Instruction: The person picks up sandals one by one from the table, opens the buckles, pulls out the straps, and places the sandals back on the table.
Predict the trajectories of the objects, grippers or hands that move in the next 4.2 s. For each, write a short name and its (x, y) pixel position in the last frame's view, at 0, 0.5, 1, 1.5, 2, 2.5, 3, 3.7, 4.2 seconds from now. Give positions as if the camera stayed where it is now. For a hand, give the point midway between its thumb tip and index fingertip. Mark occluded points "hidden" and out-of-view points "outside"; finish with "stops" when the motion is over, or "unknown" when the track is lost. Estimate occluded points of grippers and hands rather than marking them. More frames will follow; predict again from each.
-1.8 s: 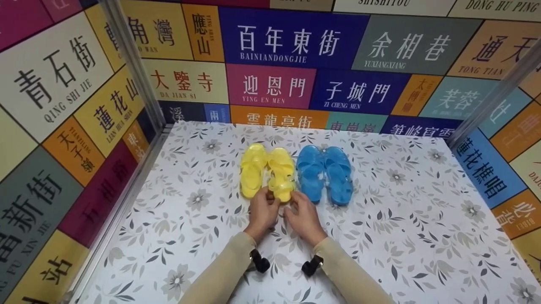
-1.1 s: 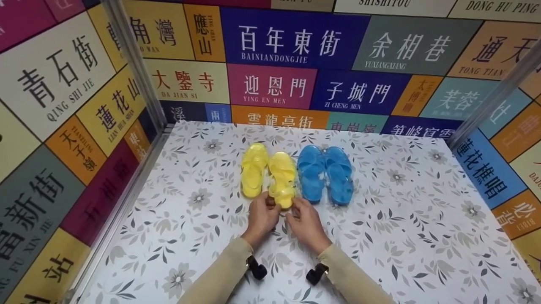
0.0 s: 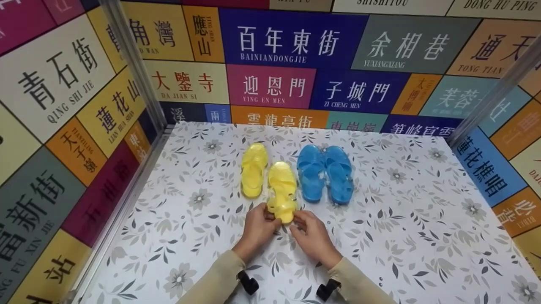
left hand: (283, 213) (266, 208) (300, 190) (300, 199) stops
right hand: (296, 214) (305, 207) (301, 201) stops

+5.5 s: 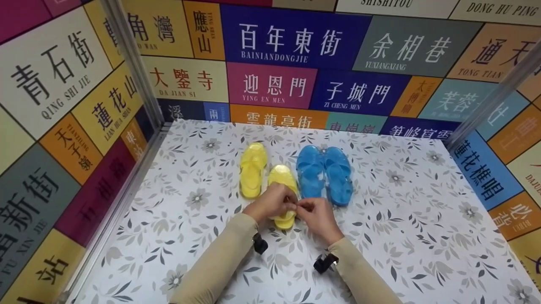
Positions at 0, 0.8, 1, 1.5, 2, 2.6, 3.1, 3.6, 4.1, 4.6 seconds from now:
left hand: (303, 202) (300, 201) (301, 200) (302, 200) (299, 196) (299, 197) (296, 197) (293, 195) (297, 195) (297, 194)

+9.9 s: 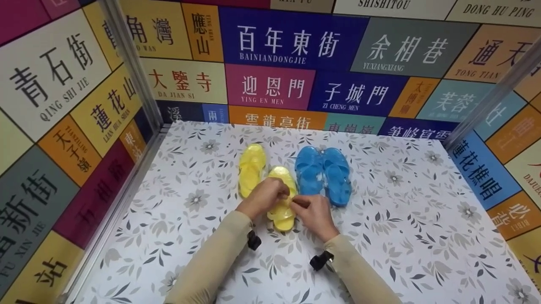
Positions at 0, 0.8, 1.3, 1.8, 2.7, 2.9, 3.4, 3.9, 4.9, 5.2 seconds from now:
yellow sandal: (281, 198) (282, 198) (282, 198) (282, 198) (281, 196) (281, 192) (280, 185) (280, 178) (279, 172) (279, 172)
left hand: (292, 192) (294, 198) (289, 189) (277, 209) (283, 212) (283, 208) (283, 202) (283, 192) (280, 185) (280, 185)
right hand: (295, 197) (295, 196) (294, 198) (296, 210) (291, 214) (290, 211) (292, 201) (288, 195) (289, 187) (288, 187)

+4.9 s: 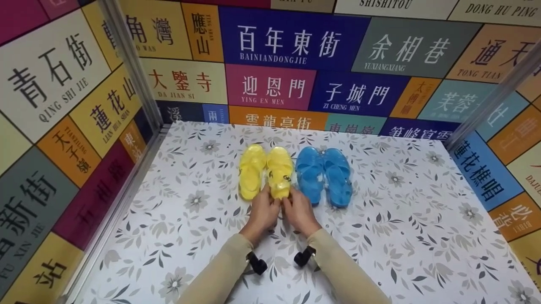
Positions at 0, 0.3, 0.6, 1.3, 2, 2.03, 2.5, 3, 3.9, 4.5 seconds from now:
blue sandal: (310, 176) (310, 176) (310, 176) (310, 176) (310, 176) (310, 176) (310, 175) (310, 176) (308, 181) (307, 191)
left hand: (280, 185) (280, 186) (281, 187) (287, 206) (307, 200) (307, 199) (309, 189) (308, 187) (307, 195) (306, 208)
right hand: (289, 188) (288, 188) (289, 187) (295, 200) (322, 206) (322, 205) (324, 196) (323, 191) (320, 197) (320, 210)

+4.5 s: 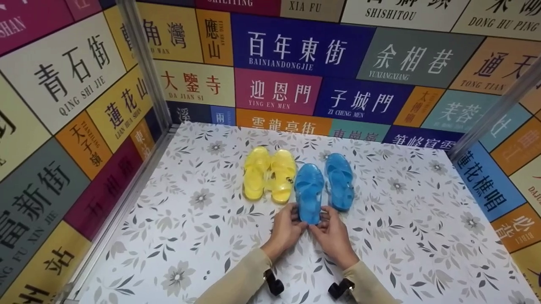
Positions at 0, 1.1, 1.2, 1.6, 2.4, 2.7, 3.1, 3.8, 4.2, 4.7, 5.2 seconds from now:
left hand: (308, 209) (299, 209) (298, 203) stops
right hand: (321, 212) (325, 217) (327, 212) (312, 193) (304, 200) stops

